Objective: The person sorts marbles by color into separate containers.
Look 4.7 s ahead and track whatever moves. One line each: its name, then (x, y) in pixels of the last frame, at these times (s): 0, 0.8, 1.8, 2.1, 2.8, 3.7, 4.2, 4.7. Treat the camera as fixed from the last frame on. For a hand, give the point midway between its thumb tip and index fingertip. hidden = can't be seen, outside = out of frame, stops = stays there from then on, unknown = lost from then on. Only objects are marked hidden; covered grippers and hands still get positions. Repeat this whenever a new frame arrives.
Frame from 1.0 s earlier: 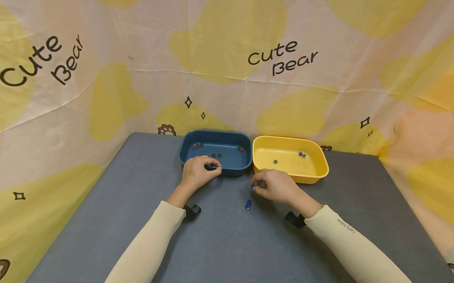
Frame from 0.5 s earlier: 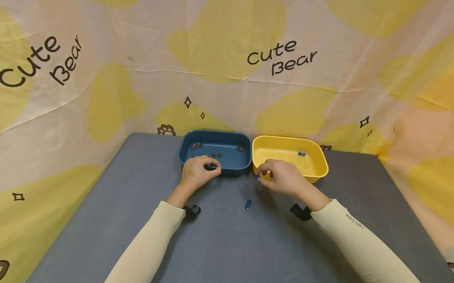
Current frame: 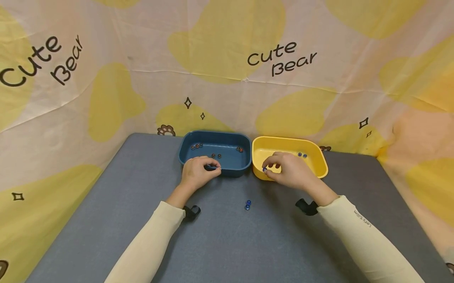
blue glass marble: (265, 170) (275, 164) (279, 163) (278, 162) (290, 157) stops
right hand: (262, 171) (277, 164) (279, 164) (278, 165) (281, 158) (284, 169) (275, 176) (258, 187)

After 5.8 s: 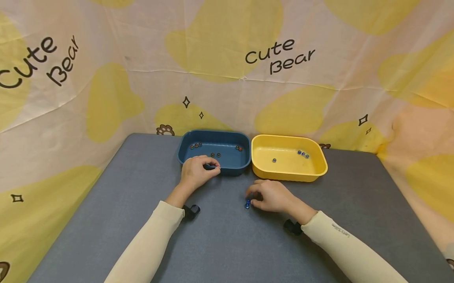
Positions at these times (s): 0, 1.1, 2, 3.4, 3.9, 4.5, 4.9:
blue glass marble: (248, 200) (248, 201) (252, 187) (278, 164) stops
right hand: (246, 201) (245, 201) (249, 190) (275, 165) stops

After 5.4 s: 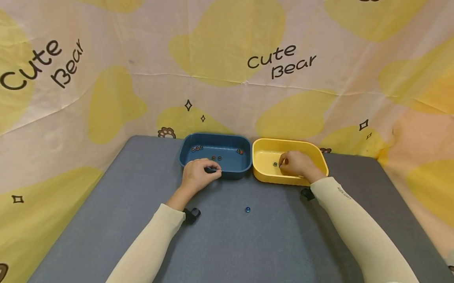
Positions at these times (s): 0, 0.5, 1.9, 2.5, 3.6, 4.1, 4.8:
right hand: (278, 166) (278, 161) (268, 173) (255, 188) (246, 211) (246, 211) (247, 203)

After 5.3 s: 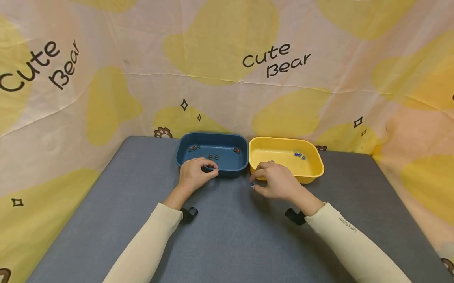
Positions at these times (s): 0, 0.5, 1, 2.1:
blue glass marble: (253, 185) (268, 167) (278, 164) (280, 165)
right hand: (250, 186) (265, 169) (276, 166) (279, 165)

